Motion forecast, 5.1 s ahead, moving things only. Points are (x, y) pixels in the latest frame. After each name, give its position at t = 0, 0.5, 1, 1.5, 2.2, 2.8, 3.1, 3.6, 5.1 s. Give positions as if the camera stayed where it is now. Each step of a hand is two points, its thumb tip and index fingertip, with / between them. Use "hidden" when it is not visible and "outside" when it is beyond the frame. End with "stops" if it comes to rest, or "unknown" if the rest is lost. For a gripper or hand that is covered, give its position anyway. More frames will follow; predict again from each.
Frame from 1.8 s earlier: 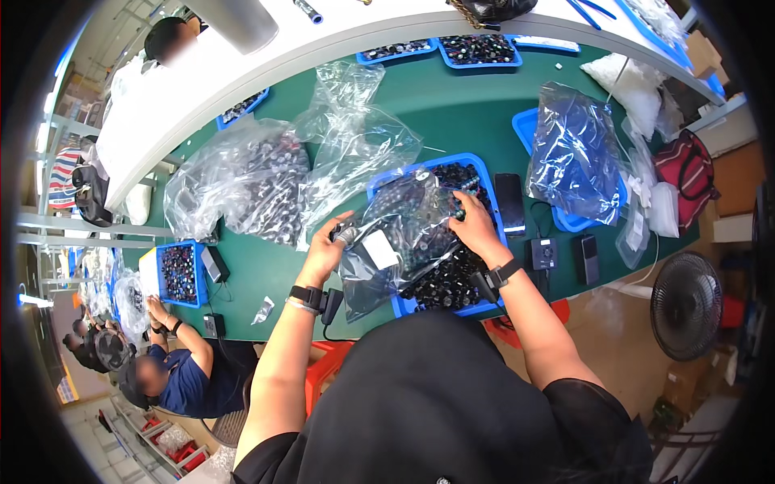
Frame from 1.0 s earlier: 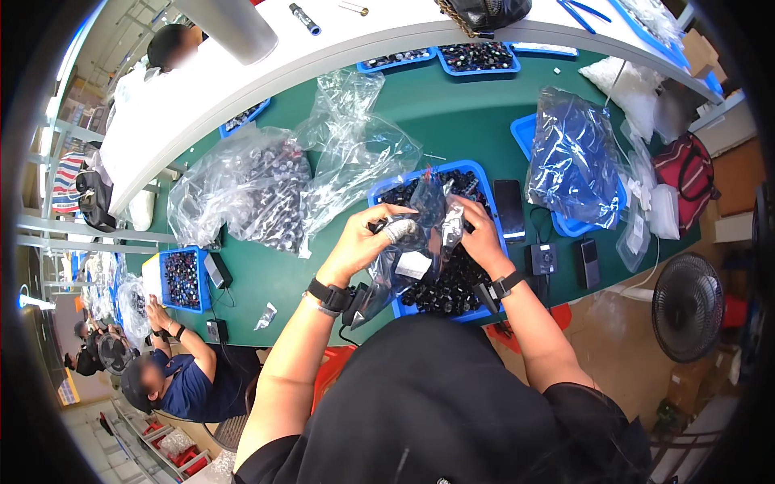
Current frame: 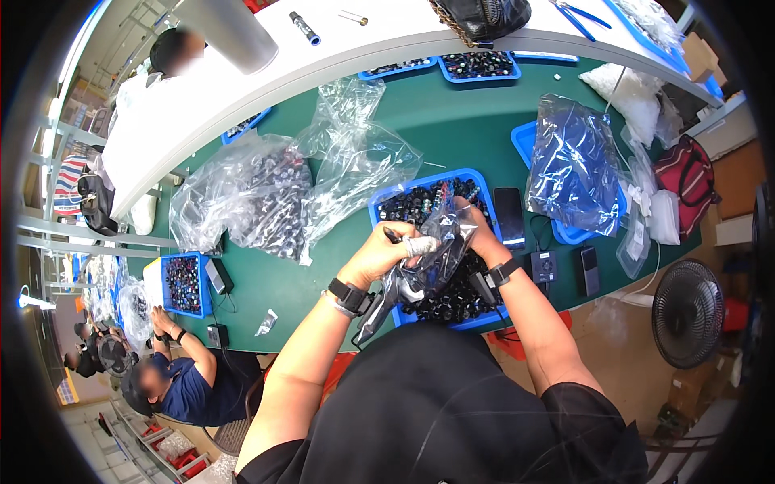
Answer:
silver anti-static bag with white label: (421, 259) (417, 260) (401, 255) (385, 263) (377, 277) (386, 269) (381, 265) (370, 270) (298, 331)
bunch of green wired circuit board strips: (443, 224) (438, 239) (432, 231) (430, 218) (432, 222) (432, 222) (432, 222) (432, 222) (407, 234)
left hand: (428, 243)/(407, 258) (405, 255)/(388, 267) (358, 229)/(351, 249) (333, 249)/(338, 253) (339, 276)/(347, 277) (346, 260)/(356, 256) (339, 249)/(342, 245) (340, 253)/(338, 246) (259, 340)/(276, 328)
right hand: (442, 220)/(442, 203) (479, 173)/(462, 188) (464, 201)/(464, 196) (432, 250)/(439, 238) (416, 278)/(409, 264) (431, 258)/(429, 249) (435, 258)/(436, 249) (425, 271)/(422, 269) (409, 262)/(408, 251)

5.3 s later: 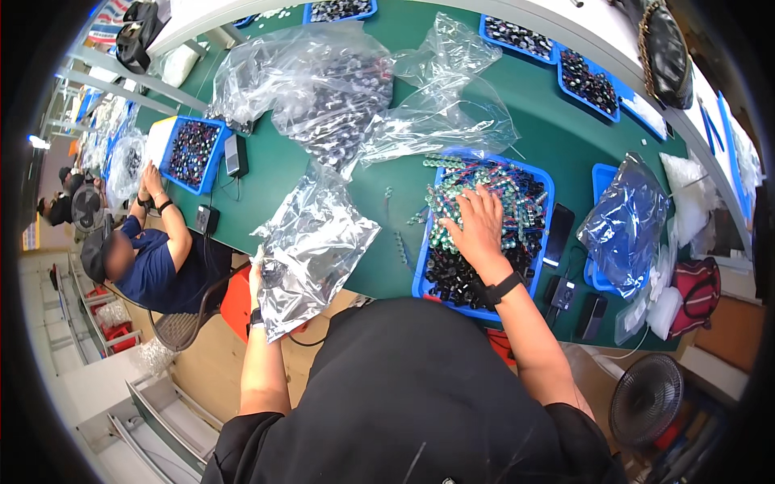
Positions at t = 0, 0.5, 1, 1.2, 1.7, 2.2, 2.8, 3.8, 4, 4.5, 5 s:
silver anti-static bag with white label: (311, 248) (309, 249) (314, 246) (314, 246) (315, 246) (325, 251) (364, 254) (467, 121) (531, 113) stops
left hand: (264, 247)/(287, 241) (261, 253)/(279, 246) (266, 246)/(287, 242) (268, 247)/(290, 242) (268, 248)/(286, 243) (273, 242)/(296, 238) (295, 236)/(306, 232) (257, 232)/(269, 226) (272, 247)/(279, 246) (357, 257)/(358, 245) (389, 253)/(400, 241)
right hand: (452, 219)/(462, 201) (493, 207)/(498, 207) (518, 210)/(520, 209) (522, 211)/(524, 208) (533, 215)/(532, 210) (512, 227)/(510, 221) (422, 252)/(418, 244) (543, 168)/(541, 164) (578, 157)/(577, 156) (502, 239)/(503, 234) (445, 275)/(443, 270)

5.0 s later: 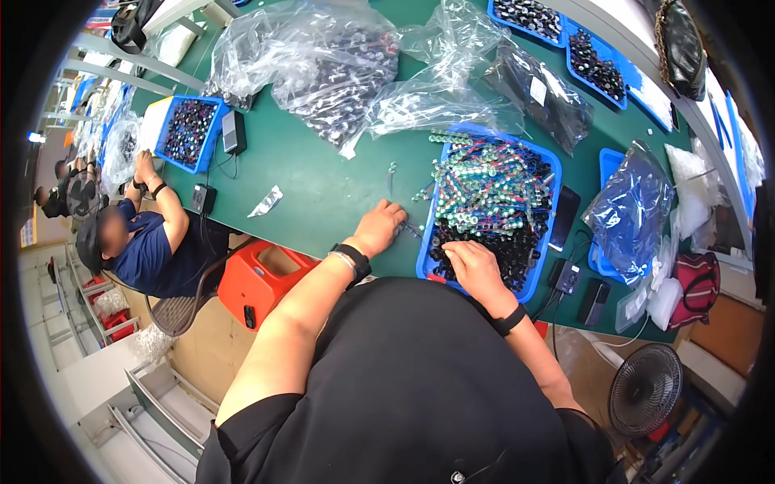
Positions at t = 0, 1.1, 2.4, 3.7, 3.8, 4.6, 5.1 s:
small green circuit board strip: (408, 227) (465, 264) hidden hidden hidden hidden hidden
small round black cap: hidden hidden hidden (481, 248) (480, 248) (456, 235) (400, 230)
left hand: (391, 230)/(403, 218) (456, 264)/(468, 258) (468, 255)/(470, 248) (475, 260)/(489, 240) (476, 260)/(489, 241) (458, 236)/(456, 234) (400, 229)/(402, 225)
right hand: (450, 253)/(449, 248) (482, 238)/(466, 238) (508, 252)/(507, 252) (486, 250)/(484, 242) (486, 250)/(484, 242) (502, 246)/(500, 239) (551, 235)/(552, 230)

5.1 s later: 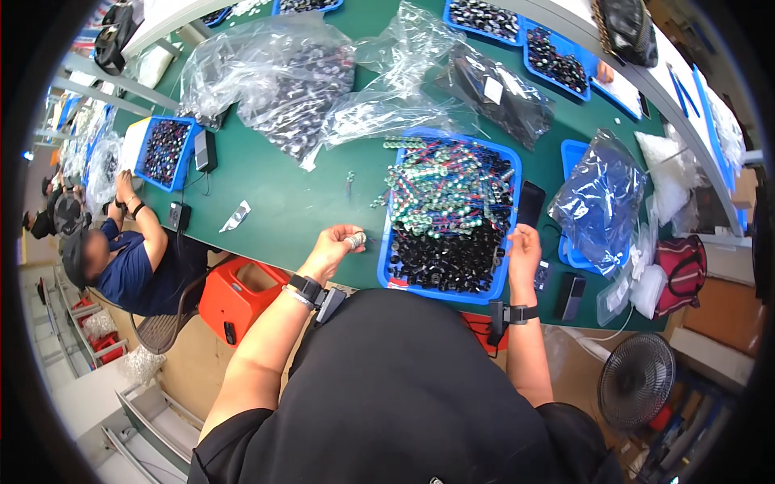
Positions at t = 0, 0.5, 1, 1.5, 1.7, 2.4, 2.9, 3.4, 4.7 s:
dark pen-shaped tool: hidden hidden hidden hidden hidden (507, 260) (422, 241) (361, 235) (386, 214)
small round black cap: (360, 237) (343, 242) (345, 241) (353, 238) (354, 235) (350, 233) (349, 233) (352, 235) (358, 231)
left hand: (360, 236)/(362, 232) (343, 241)/(347, 238) (344, 241)/(348, 238) (350, 239)/(354, 235) (353, 238)/(354, 230) (338, 232)/(339, 221) (348, 245)/(345, 223) (352, 242)/(354, 227) (358, 240)/(360, 225)
right hand: (515, 231)/(516, 227) (503, 256)/(505, 256) (489, 259)/(495, 258) (483, 260)/(488, 262) (482, 261)/(488, 262) (515, 262)/(518, 267) (437, 248)/(429, 247) (374, 244)/(371, 230) (374, 232)/(382, 223)

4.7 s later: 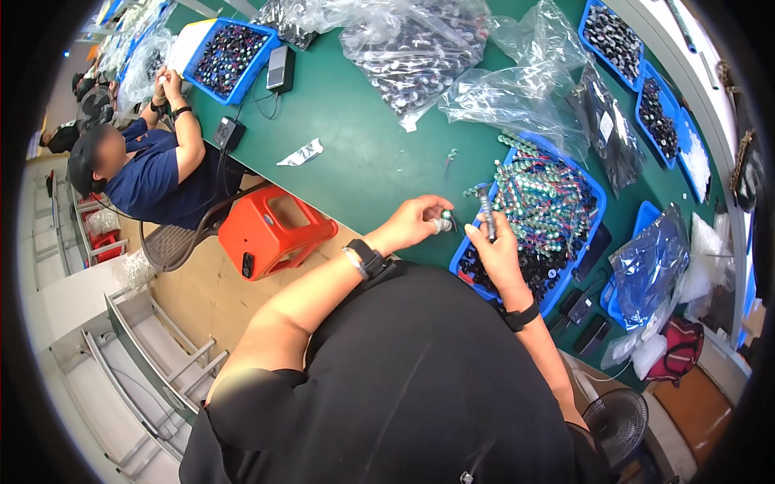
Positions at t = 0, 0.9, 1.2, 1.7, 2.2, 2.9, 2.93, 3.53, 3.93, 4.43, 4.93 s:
bluish translucent anti-static bag: (651, 266) (651, 266) (651, 266) (651, 266) (651, 266) (648, 259) (647, 255) (651, 237) (667, 240) (661, 190) (661, 190)
dark pen-shaped tool: (487, 213) (468, 216) (472, 216) (475, 219) (519, 217) hidden hidden hidden (681, 295) (662, 295) hidden
small round black cap: (446, 215) (459, 239) (460, 239) (461, 232) (462, 226) (436, 219) (433, 219) (416, 225) (405, 229) (407, 231) hidden
left hand: (444, 225)/(449, 209) (456, 249)/(470, 232) (460, 249)/(471, 234) (461, 247)/(473, 233) (460, 238)/(465, 223) (438, 228)/(438, 215) (436, 228)/(436, 216) (420, 232)/(421, 218) (406, 233)/(406, 223) stops
right hand: (470, 226)/(479, 219) (466, 237)/(469, 245) (468, 237)/(473, 248) (470, 238)/(463, 244) (519, 227)/(507, 235) (644, 302)/(644, 316) (643, 300)/(641, 315) (656, 294)/(653, 284) (683, 282)/(675, 287) (657, 283)/(650, 285) (630, 300)/(627, 309)

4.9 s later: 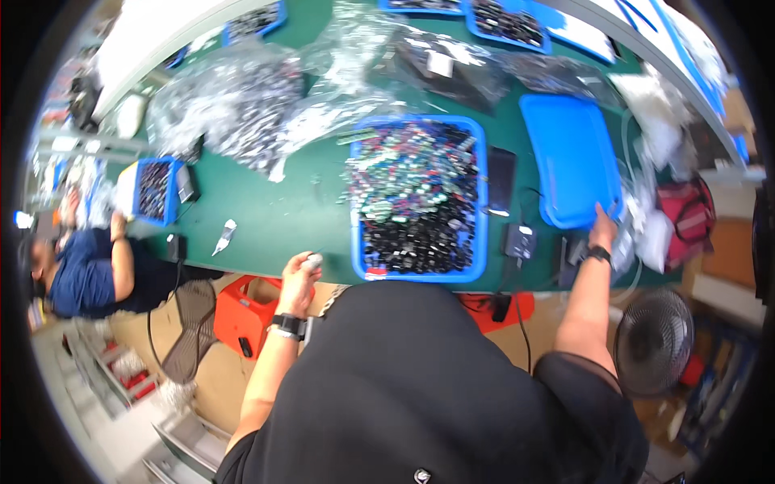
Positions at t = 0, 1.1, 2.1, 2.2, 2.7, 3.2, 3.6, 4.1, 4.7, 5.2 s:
empty blue plastic tray: (572, 160) (493, 141) (352, 199) (347, 203) (326, 213) (306, 227) (288, 224) (263, 221) stops
dark pen-shaped tool: hidden (578, 180) (466, 186) (462, 185) (435, 195) (400, 209) (368, 207) (332, 212) (316, 219) (519, 89)
left hand: (312, 261)/(311, 253) (311, 238)/(313, 230) (272, 255)/(276, 251) (271, 256)/(276, 251) (247, 255)/(250, 254) (233, 249)/(232, 239) (227, 247)/(222, 243) (261, 248)/(261, 246) (297, 246)/(297, 233) (286, 232)/(290, 218)
right hand: (594, 203)/(599, 213) (557, 185)/(564, 198) (443, 197)/(448, 195) (438, 200)/(443, 196) (414, 205)/(418, 199) (382, 221)/(388, 210) (352, 220)/(358, 208) (319, 224)/(327, 226) (300, 238)/(301, 239) (489, 72)/(476, 86)

